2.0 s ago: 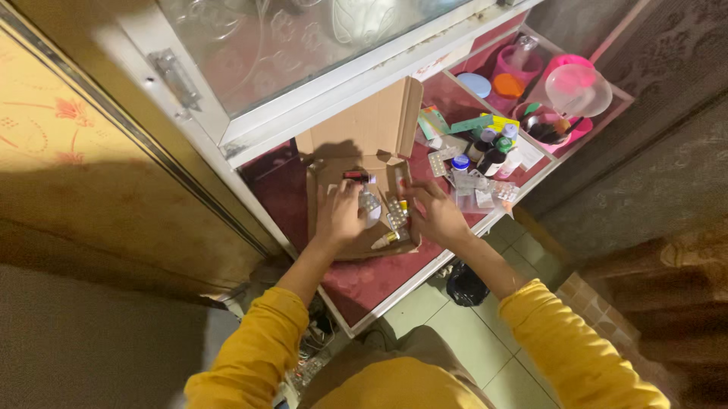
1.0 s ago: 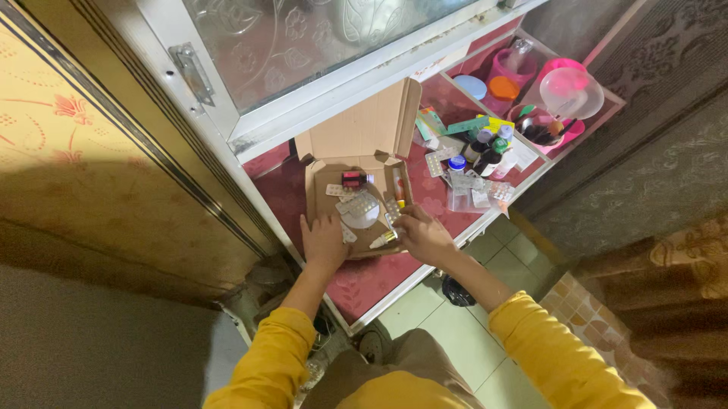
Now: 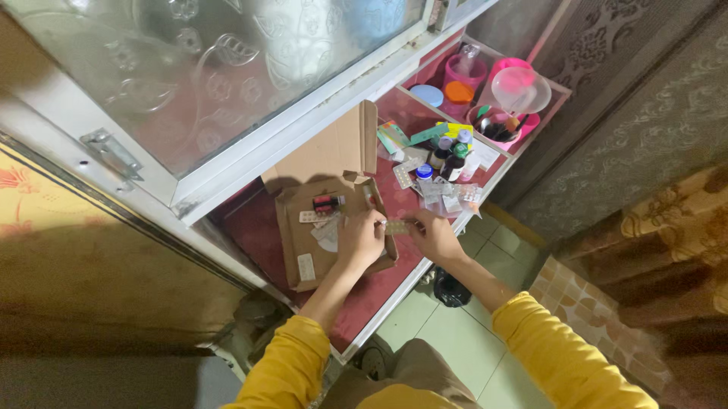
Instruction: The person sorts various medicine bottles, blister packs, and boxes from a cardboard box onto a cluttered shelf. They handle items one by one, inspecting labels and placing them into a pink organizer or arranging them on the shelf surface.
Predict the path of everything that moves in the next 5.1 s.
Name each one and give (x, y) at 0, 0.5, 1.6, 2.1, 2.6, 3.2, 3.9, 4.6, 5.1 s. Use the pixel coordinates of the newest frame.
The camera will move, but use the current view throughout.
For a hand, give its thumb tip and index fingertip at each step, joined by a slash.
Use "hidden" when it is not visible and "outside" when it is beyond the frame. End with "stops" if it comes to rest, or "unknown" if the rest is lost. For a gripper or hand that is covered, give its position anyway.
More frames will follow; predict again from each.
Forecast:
silver pill blister pack: (396, 227) (434, 220) (430, 183) (433, 183) (433, 186) stops
pale rectangular blister strip: (306, 267) (306, 267) (306, 267) (306, 267) (306, 267) hidden hidden (387, 239) (433, 236)
left hand: (382, 224)/(381, 221) (415, 225)/(417, 211) (421, 210)/(423, 192) (427, 213)/(426, 185) (415, 216)/(414, 179) (314, 262)/(309, 247) (311, 244)/(308, 233) (369, 235)/(372, 225) (412, 236)/(412, 225)
right hand: (409, 226)/(405, 213) (451, 221)/(449, 215) (440, 192)/(438, 167) (439, 195)/(433, 172) (427, 190)/(423, 172) (367, 249)/(357, 239) (381, 248)/(372, 240) (400, 242)/(392, 229) (446, 239)/(442, 229)

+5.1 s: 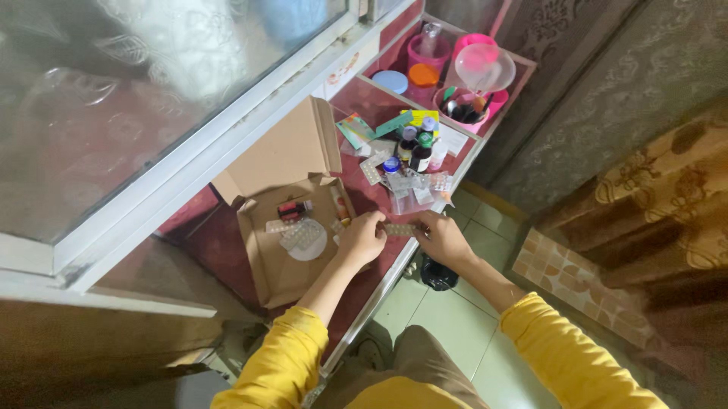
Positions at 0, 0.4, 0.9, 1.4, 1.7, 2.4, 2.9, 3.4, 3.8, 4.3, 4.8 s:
pale rectangular blister strip: (400, 229) (445, 192) (419, 171) (416, 172) (416, 175) (409, 167) stops
silver blister strip: (304, 235) (304, 235) (304, 235) (304, 235) (304, 235) (304, 235) (304, 235) (303, 228) (307, 237) (321, 224) (388, 216)
left hand: (382, 231)/(382, 219) (407, 223)/(411, 204) (401, 205)/(407, 187) (404, 203)/(409, 191) (405, 207)/(410, 192) (355, 230)/(350, 199) (301, 266)/(291, 243) (308, 268)/(293, 250) (307, 268)/(293, 246) (306, 268)/(293, 251) (385, 225)/(374, 220)
right hand: (415, 231)/(411, 221) (458, 200)/(459, 190) (428, 172)/(430, 166) (426, 170)/(428, 163) (422, 182)/(424, 171) (382, 192)/(379, 184) (324, 224)/(312, 210) (319, 228)/(307, 206) (321, 229)/(315, 217) (337, 225)/(334, 216) (403, 223)/(402, 215)

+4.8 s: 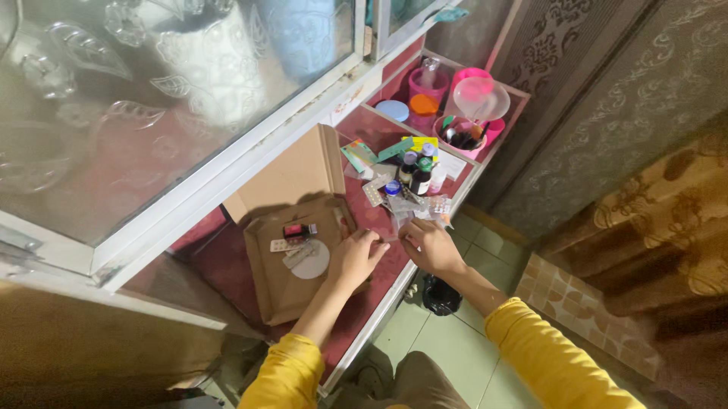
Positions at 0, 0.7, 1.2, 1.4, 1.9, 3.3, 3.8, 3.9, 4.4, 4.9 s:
silver blister strip: (390, 237) (411, 215) (383, 175) (383, 167) (383, 168) (376, 168) stops
left hand: (387, 246)/(376, 241) (404, 230)/(399, 219) (380, 189)/(378, 175) (382, 183)/(380, 173) (389, 183)/(383, 175) (316, 244)/(314, 224) (297, 282)/(278, 253) (303, 286)/(279, 250) (302, 290)/(277, 253) (305, 284)/(287, 249)
right hand: (404, 244)/(404, 237) (435, 236)/(431, 222) (421, 212)/(415, 198) (421, 211)/(415, 193) (427, 215)/(423, 201) (348, 236)/(339, 224) (337, 251)/(327, 240) (334, 251)/(322, 239) (323, 262)/(310, 238) (315, 247)/(312, 240)

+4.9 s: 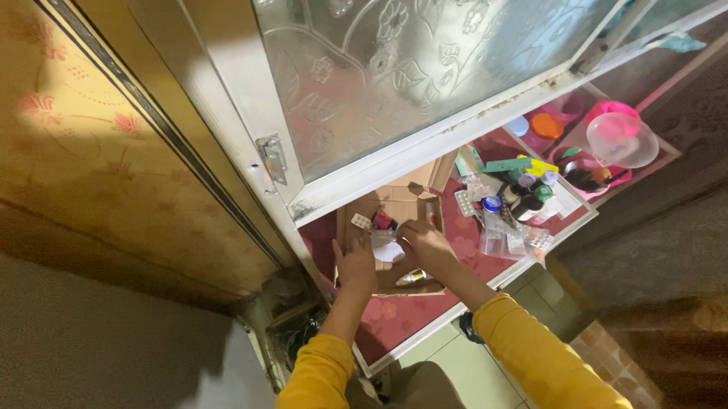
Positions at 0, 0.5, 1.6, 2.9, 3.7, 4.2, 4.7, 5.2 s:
grey foil blister strip: (387, 235) (446, 249) (537, 252) (515, 238) stops
long silver blister strip: hidden (376, 245) (376, 245) (376, 245) (376, 245) (376, 245) (376, 247) (426, 266)
left hand: (367, 271)/(364, 231) (369, 270)/(362, 235) (508, 270)/(513, 246) (498, 254)/(507, 225) (396, 279)/(394, 250) (368, 275)/(363, 246) (369, 264)/(373, 254) (413, 260)/(420, 252)
right hand: (400, 243)/(400, 236) (442, 254)/(445, 243) (552, 267)/(558, 261) (553, 254)/(551, 238) (442, 280)/(441, 256) (424, 276)/(424, 260) (427, 281)/(427, 264) (440, 269)/(435, 253)

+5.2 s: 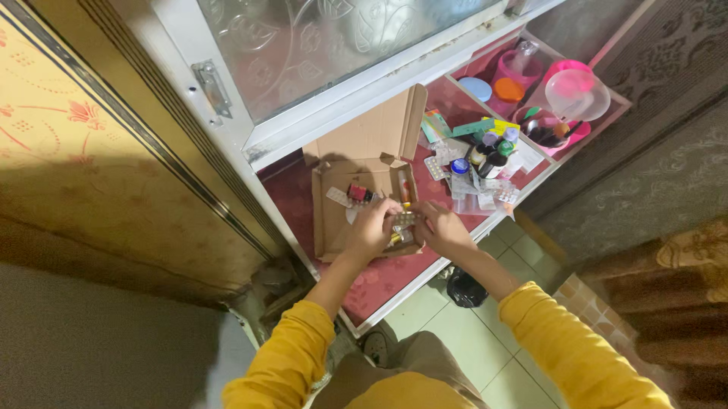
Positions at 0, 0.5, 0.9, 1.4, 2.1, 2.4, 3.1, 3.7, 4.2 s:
long silver blister strip: (404, 218) (427, 219) (458, 216) (491, 194) (466, 182) (461, 187) stops
left hand: (392, 217)/(398, 208) (418, 238)/(422, 212) (439, 225)/(448, 204) (467, 208)/(477, 176) (452, 214)/(459, 192) (452, 217)/(459, 194) (394, 205)/(395, 177) (355, 242)/(349, 214) (371, 234)/(363, 208)
right hand: (419, 221)/(413, 207) (439, 222)/(434, 211) (466, 228)/(468, 209) (500, 210)/(505, 198) (480, 186)/(487, 183) (480, 189)/(487, 183) (414, 204)/(413, 190) (397, 223)/(384, 195) (402, 226)/(387, 214)

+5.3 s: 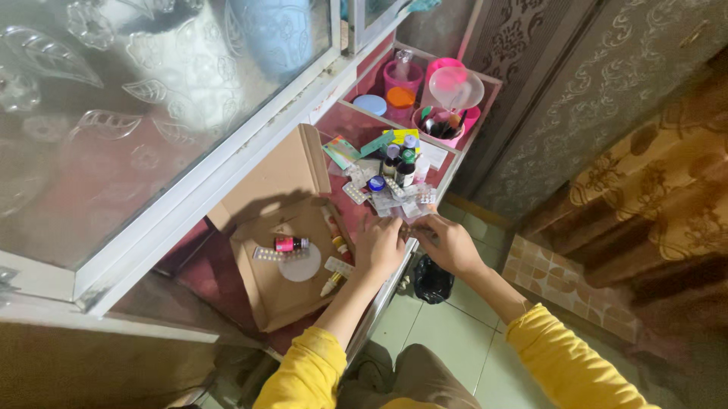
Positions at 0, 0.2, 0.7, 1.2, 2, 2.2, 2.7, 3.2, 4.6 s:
blister pack of white tablets: (408, 231) (419, 233) (418, 228) (402, 228) (356, 164) (350, 163) (358, 159) (356, 169) (356, 169)
left hand: (397, 236)/(398, 229) (406, 236)/(407, 227) (406, 226)/(402, 230) (392, 234)/(390, 223) (362, 230)/(353, 202) (359, 234)/(351, 204) (357, 238)/(352, 211) (364, 226)/(355, 194) (310, 295)/(302, 281)
right hand: (416, 236)/(417, 225) (428, 236)/(429, 227) (426, 234)/(426, 225) (406, 243)/(409, 227) (364, 172)/(366, 165) (360, 168)/(358, 162) (375, 170)/(371, 166) (369, 220)/(359, 191) (338, 261)/(333, 257)

